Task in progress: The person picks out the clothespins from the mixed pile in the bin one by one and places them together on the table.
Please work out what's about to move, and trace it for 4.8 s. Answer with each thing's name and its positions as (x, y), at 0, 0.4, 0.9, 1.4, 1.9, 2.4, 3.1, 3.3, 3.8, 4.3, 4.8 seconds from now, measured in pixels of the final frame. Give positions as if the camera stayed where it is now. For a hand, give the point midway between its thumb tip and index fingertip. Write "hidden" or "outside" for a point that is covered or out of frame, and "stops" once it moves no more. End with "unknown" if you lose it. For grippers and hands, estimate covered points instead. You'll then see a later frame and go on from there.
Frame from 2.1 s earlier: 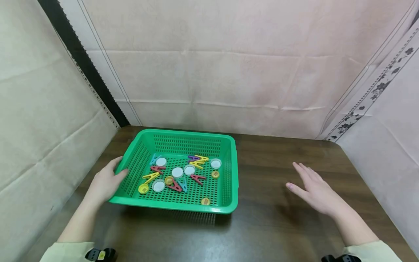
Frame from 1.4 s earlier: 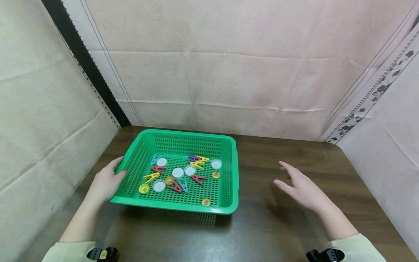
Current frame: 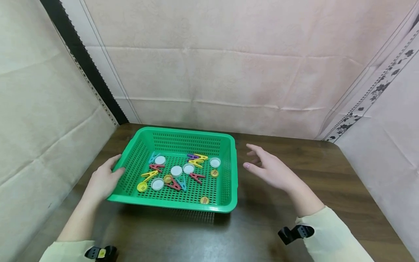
right hand: (244, 155) (238, 153) (228, 153) (218, 156) (210, 158) (203, 157) (190, 159) (186, 163) (178, 170) (170, 173) (169, 166)

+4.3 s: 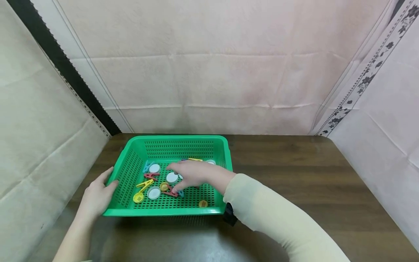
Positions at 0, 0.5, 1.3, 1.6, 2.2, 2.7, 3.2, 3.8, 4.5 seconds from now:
right hand: (167, 180) (165, 173) (159, 169) (162, 167) (165, 175) (168, 186) (168, 190) (168, 195) (162, 194)

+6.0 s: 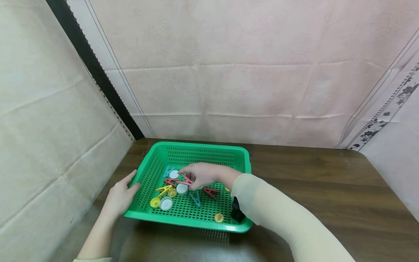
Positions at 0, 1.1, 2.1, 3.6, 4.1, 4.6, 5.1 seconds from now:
red clothespin: (187, 180) (222, 167) (267, 165) (274, 180) (271, 181) stops
right hand: (183, 180) (217, 167) (263, 166) (272, 179) (269, 180) stops

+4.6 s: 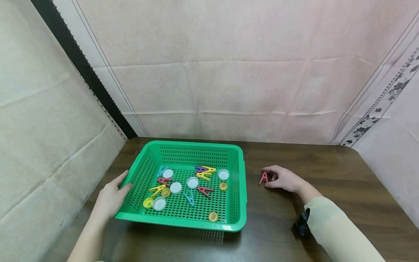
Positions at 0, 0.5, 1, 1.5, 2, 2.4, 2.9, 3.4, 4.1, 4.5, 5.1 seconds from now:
right hand: (262, 177) (262, 177) (261, 169) (250, 151) (228, 150) (222, 151) (213, 148) (208, 147) (205, 149) (207, 152) (201, 161)

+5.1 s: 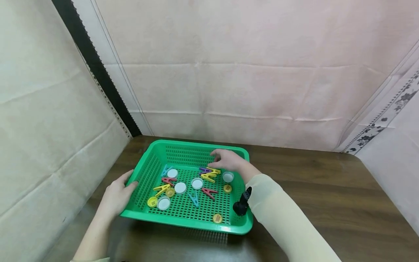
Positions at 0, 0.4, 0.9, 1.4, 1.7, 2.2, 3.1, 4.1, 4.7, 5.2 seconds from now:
yellow clothespin: (208, 177) (208, 177) (207, 177) (203, 179) (197, 179) (193, 179) (189, 180) (190, 170) (208, 163) (227, 160)
right hand: (207, 161) (207, 168) (207, 172) (205, 175) (199, 178) (191, 181) (188, 181) (191, 171) (207, 164) (227, 160)

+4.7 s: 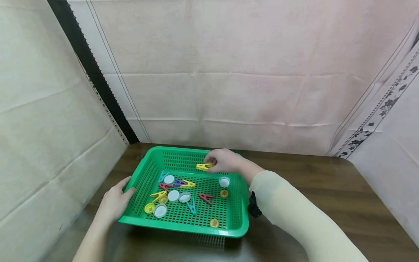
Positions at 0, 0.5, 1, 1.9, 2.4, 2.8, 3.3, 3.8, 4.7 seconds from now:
yellow clothespin: (204, 167) (223, 164) (245, 162) (281, 174) (291, 183) (288, 186) (285, 189) stops
right hand: (204, 168) (223, 164) (245, 164) (281, 175) (290, 185) (287, 189) (282, 191) (282, 191) (284, 178)

